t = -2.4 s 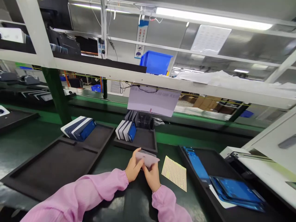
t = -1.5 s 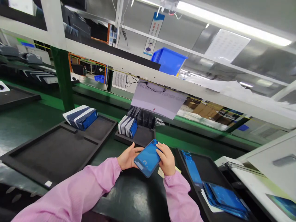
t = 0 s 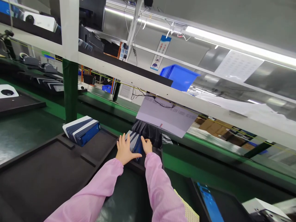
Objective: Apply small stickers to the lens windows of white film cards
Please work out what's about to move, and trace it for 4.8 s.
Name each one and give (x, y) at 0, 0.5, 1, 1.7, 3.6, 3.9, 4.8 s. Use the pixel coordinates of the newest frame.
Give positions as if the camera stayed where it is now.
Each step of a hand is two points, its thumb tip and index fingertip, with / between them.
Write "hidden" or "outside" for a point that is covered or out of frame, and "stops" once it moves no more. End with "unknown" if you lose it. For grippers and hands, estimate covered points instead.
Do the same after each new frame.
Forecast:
left hand: (140, 153)/(129, 134) (139, 163)/(132, 138) (138, 155)/(126, 136) (134, 127)/(134, 128) unknown
right hand: (142, 138)/(142, 136) (138, 134)/(138, 134) (138, 132)/(138, 131) (140, 134)/(139, 134) (141, 150)/(144, 147) (143, 178)/(148, 168) (151, 185)/(151, 171)

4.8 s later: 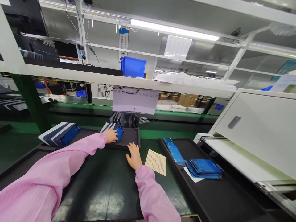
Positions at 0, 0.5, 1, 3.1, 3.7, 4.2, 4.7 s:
stack of white cards with blue backing: (204, 168) (204, 168) (204, 168) (134, 166) (121, 159) (119, 166) (119, 172)
white card with round lens window: (193, 176) (193, 176) (193, 176) (193, 176) (193, 176) (196, 173) (188, 161)
left hand: (120, 136)/(121, 134) (127, 129)/(127, 127) (132, 124)/(131, 122) (141, 177)/(137, 144) (128, 161)/(120, 141) (119, 152)/(125, 152) (117, 154)/(127, 157)
right hand: (128, 154)/(126, 145) (128, 153)/(127, 144) (129, 150)/(131, 141) (120, 178)/(134, 148) (146, 164)/(148, 149) (188, 168)/(189, 164) (183, 156)/(182, 156)

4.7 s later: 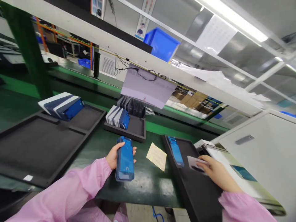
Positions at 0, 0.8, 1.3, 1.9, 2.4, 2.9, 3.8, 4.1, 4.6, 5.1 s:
stack of white cards with blue backing: (125, 159) (125, 152) (130, 153) (129, 148) (128, 148) (126, 150) (128, 152) (128, 152) (124, 152) (129, 154)
white card with blue film backing: (243, 173) (243, 173) (243, 173) (237, 162) (223, 153) (143, 156) hidden hidden hidden hidden
blue film-covered card: (177, 154) (177, 154) (177, 154) (177, 154) (177, 154) (177, 154) (172, 141) hidden hidden hidden
left hand: (125, 142)/(133, 145) (131, 161)/(125, 135) (133, 163)/(130, 139) (133, 156)/(132, 142) (132, 156)/(130, 142) (133, 161)/(132, 148) (132, 162)/(127, 140) (131, 161)/(126, 139) (130, 166)/(128, 141) (130, 168)/(130, 142)
right hand: (193, 159)/(191, 157) (120, 174)/(134, 147) (122, 174)/(126, 149) (213, 154)/(218, 153) (223, 156)/(224, 156) (147, 150)/(146, 145) (173, 143)/(175, 142) unknown

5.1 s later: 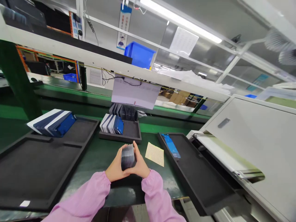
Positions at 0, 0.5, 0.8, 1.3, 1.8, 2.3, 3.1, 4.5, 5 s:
stack of white cards with blue backing: (128, 157) (127, 152) (130, 151) (132, 154) (132, 158) (131, 155) (131, 155) (135, 162) (131, 158)
left hand: (131, 172)/(127, 147) (128, 167)/(126, 142) (130, 174)/(125, 144) (131, 162)/(134, 157) (128, 165)/(133, 164) stops
right hand: (123, 176)/(133, 142) (119, 167)/(120, 147) (124, 161)/(122, 152) (132, 156)/(129, 150) (135, 157)/(131, 152) (136, 157)/(131, 151) (134, 160)/(130, 152) (138, 170)/(134, 172) (136, 166)/(130, 155)

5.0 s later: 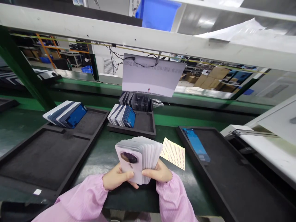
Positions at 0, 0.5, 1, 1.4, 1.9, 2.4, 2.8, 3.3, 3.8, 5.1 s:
stack of white cards with blue backing: (138, 160) (137, 158) (137, 158) (137, 160) (134, 158) (131, 157) (131, 157) (120, 151) (124, 155) (124, 161)
pair of white cards with lens windows: hidden hidden hidden hidden hidden hidden (133, 162) (161, 122) (143, 131) (143, 131)
left hand: (134, 174)/(141, 172) (134, 172)/(141, 167) (134, 171)/(141, 167) (133, 173)/(141, 168) (131, 170)/(139, 168) (131, 170)/(136, 163) (129, 171)/(133, 161) (124, 167)/(129, 159) (126, 175)/(131, 165) (112, 157)/(133, 166)
right hand: (143, 173)/(137, 156) (142, 166)/(137, 154) (141, 164)/(136, 153) (140, 166)/(135, 153) (145, 148)/(146, 137) (136, 145)/(137, 142) (130, 160)/(131, 146) (164, 115)/(163, 114) (143, 135)/(142, 127) (129, 158)/(125, 153)

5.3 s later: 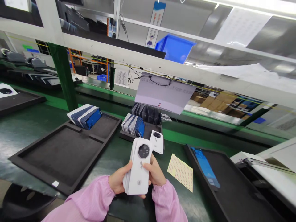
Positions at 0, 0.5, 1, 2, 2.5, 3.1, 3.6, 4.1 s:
stack of white cards with blue backing: (138, 166) (141, 162) (142, 161) (140, 157) (139, 156) (141, 157) (147, 156) (144, 157)
left hand: (133, 158)/(150, 168) (137, 162)/(138, 151) (134, 162)/(138, 151) (132, 163)/(132, 150) (130, 158)/(133, 147) (136, 163)/(136, 148) (139, 169)/(141, 154) (142, 166)/(140, 150)
right hand: (143, 163)/(142, 152) (143, 158)/(141, 153) (146, 160)/(144, 150) (145, 161)/(143, 149) (145, 158)/(143, 149) (147, 155)/(145, 151) (149, 162)/(149, 157) (136, 163)/(137, 157)

